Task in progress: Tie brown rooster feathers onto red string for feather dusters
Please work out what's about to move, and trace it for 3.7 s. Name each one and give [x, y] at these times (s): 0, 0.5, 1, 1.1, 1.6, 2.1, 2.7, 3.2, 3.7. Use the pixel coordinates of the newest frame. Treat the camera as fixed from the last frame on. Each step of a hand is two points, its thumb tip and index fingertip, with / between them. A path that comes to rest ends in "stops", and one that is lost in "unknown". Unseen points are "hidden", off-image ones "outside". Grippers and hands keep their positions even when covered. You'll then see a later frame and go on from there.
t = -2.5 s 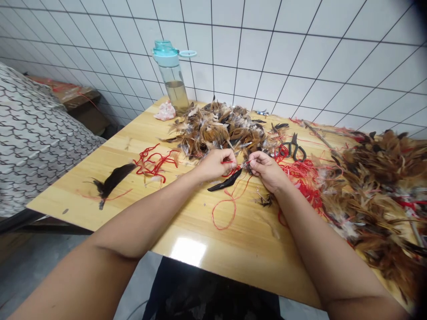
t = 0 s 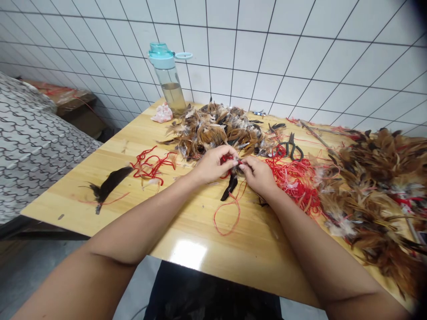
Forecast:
thin dark brown feather: hidden hidden hidden hidden hidden hidden hidden [236, 157] [245, 164]
left hand: [236, 163]/[237, 161] [234, 160]/[239, 162] [236, 165]/[241, 170] [236, 166]/[243, 170] [235, 162]/[234, 164] [230, 165]/[229, 166] [246, 169]/[236, 173] [244, 168]/[237, 165] [249, 172]/[243, 169]
right hand: [241, 166]/[239, 168] [243, 157]/[242, 165] [242, 159]/[248, 163] [243, 160]/[248, 163] [243, 161]/[247, 162] [244, 164]/[247, 163] [240, 164]/[241, 167] [237, 163]/[243, 157] [244, 165]/[247, 164]

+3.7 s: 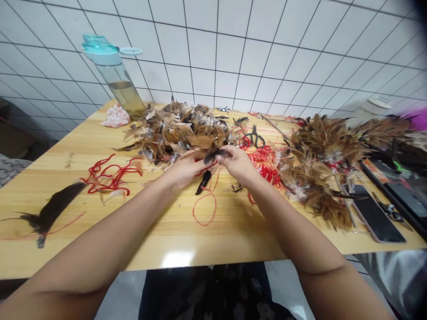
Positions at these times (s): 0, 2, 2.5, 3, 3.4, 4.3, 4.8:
thin dark brown feather: [213, 156] [205, 151] [203, 154] [202, 154] [204, 156] hidden hidden
left hand: [217, 162]/[213, 161] [202, 151]/[200, 152] [201, 150]/[199, 153] [198, 151]/[197, 153] [203, 153]/[200, 154] [207, 158]/[207, 159] [216, 161]/[219, 165]
right hand: [213, 157]/[215, 156] [270, 268]/[268, 263] [282, 222]/[281, 219] [282, 222]/[281, 217] [282, 224]/[282, 222] [278, 227]/[288, 244] [242, 209]/[259, 218]

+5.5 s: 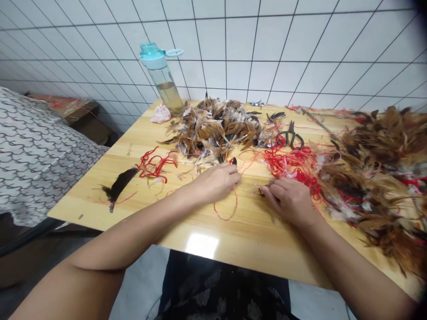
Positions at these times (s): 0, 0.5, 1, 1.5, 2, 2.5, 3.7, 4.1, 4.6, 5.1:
thin dark brown feather: hidden hidden [255, 175] [263, 175] [242, 156] [234, 156] [231, 158] [233, 154] [246, 145] [236, 152]
left hand: [235, 182]/[235, 187] [261, 188]/[258, 190] [252, 172]/[248, 175] [265, 168]/[257, 171] [232, 151]/[228, 160] [233, 159]/[227, 164] [227, 151]/[220, 157] [234, 161]/[228, 164] [216, 141]/[216, 145] [236, 158]/[235, 162]
right hand: [265, 188]/[275, 199] [278, 183]/[290, 201] [269, 187]/[271, 173] [262, 183]/[259, 193] [246, 158]/[251, 170] [234, 163]/[235, 164] [234, 165]/[232, 158] [232, 168]/[231, 180] [250, 151]/[242, 164] [235, 163]/[232, 177]

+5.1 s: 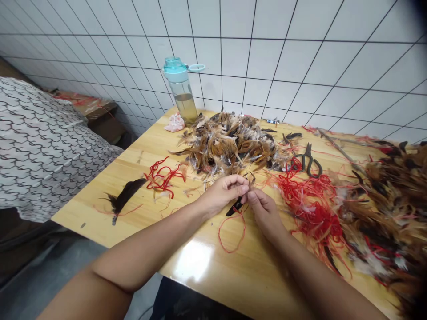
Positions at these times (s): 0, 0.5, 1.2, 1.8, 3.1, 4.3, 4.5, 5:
light brown feather: hidden hidden [222, 175] [236, 170] [255, 172] [272, 167] [274, 166] [276, 166]
left hand: [251, 188]/[248, 189] [248, 184]/[240, 185] [219, 164]/[220, 168] [236, 177]/[229, 177] [245, 172]/[246, 174] [244, 158]/[243, 157] [240, 151]/[246, 150] [251, 164]/[250, 166]
right hand: [248, 192]/[244, 205] [248, 192]/[244, 193] [246, 190]/[248, 199] [248, 188]/[249, 198] [253, 186]/[249, 193] [267, 179]/[260, 184] [271, 177]/[264, 182] [272, 177]/[264, 181]

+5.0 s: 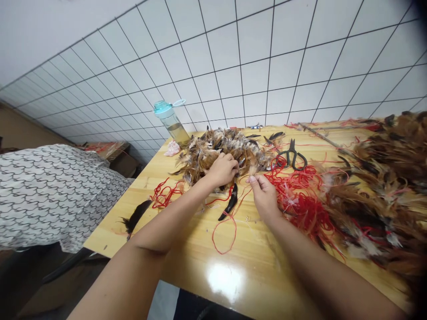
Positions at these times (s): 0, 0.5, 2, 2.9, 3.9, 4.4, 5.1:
light brown feather: [253, 166] [253, 167] [244, 173] [247, 169] [248, 164] [242, 171] [230, 170]
left hand: [237, 170]/[237, 171] [233, 176]/[236, 179] [232, 175]/[233, 181] [234, 170]/[236, 171] [237, 172]/[238, 174] [248, 181]/[244, 180] [239, 173]/[235, 172]
right hand: [250, 177]/[247, 182] [251, 177]/[248, 183] [242, 183]/[247, 191] [243, 179]/[247, 186] [243, 179]/[248, 187] [244, 184]/[244, 190] [242, 182]/[241, 181]

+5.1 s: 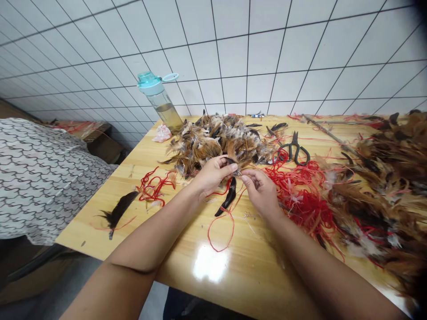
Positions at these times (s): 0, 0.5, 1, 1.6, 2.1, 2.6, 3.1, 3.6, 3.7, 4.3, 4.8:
light brown feather: [231, 162] [251, 153] [235, 160] [235, 162] [234, 163] [234, 166] [230, 161] [252, 153] [253, 152] [252, 153] [252, 156]
brown feather with dark base: [233, 164] [251, 165] [240, 167] [238, 167] [237, 166] [238, 169] [237, 169] [259, 160] stops
left hand: [242, 167]/[236, 165] [248, 173]/[245, 170] [247, 178]/[243, 173] [246, 176]/[237, 173] [246, 174]/[236, 176] [247, 180]/[243, 180] [235, 157]/[229, 158] [217, 144]/[213, 147] [220, 147]/[218, 149] [228, 162]/[231, 162] [238, 172]/[239, 175]
right hand: [243, 176]/[241, 174] [246, 175]/[245, 181] [240, 177]/[240, 184] [238, 179]/[236, 182] [239, 178]/[234, 186] [239, 179]/[244, 192] [242, 176]/[246, 189] [255, 166]/[255, 179] [256, 166]/[256, 178] [255, 166]/[254, 179] [257, 170]/[252, 179]

